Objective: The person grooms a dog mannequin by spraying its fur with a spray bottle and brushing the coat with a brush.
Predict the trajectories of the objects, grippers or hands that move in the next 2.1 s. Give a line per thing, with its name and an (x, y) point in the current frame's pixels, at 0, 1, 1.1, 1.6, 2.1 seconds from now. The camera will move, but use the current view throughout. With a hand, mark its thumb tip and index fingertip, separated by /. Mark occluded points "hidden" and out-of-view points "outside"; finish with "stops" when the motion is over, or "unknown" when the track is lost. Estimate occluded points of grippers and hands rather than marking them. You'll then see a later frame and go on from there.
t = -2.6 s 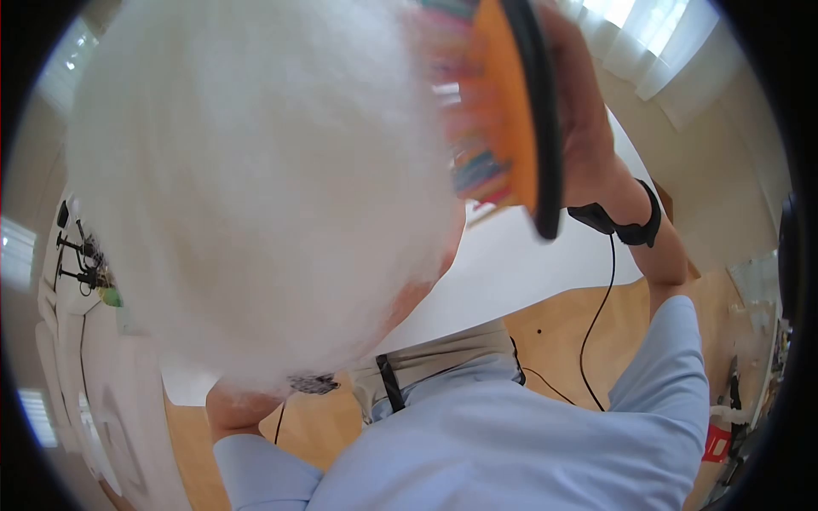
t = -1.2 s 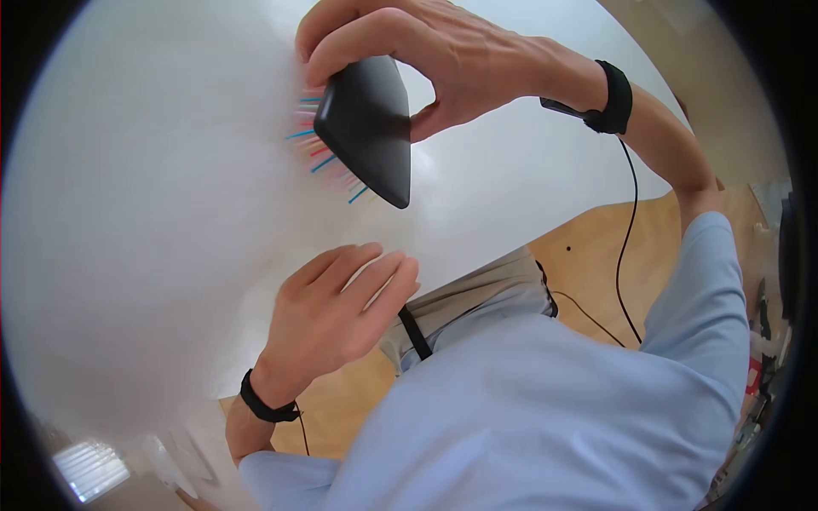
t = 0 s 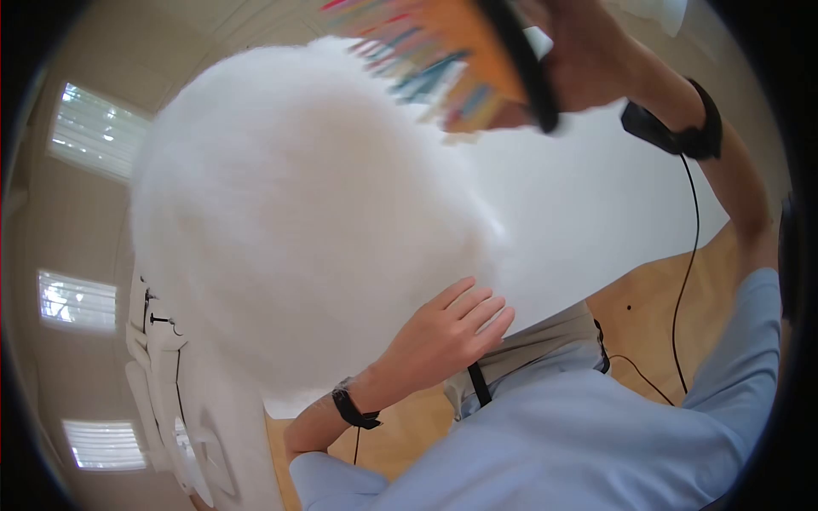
black paddle brush with colorful bristles: (479, 57) (561, 208) (573, 163) (596, 85) (609, 91)
left hand: (494, 333)/(502, 312) (484, 259)/(508, 236) (473, 277)/(488, 255) (402, 340)/(399, 323) (417, 295)/(411, 273)
right hand: (472, 129)/outside (569, 216)/(529, 221) (592, 176)/(545, 164) (606, 108)/(590, 65) (550, 160)/(524, 101)

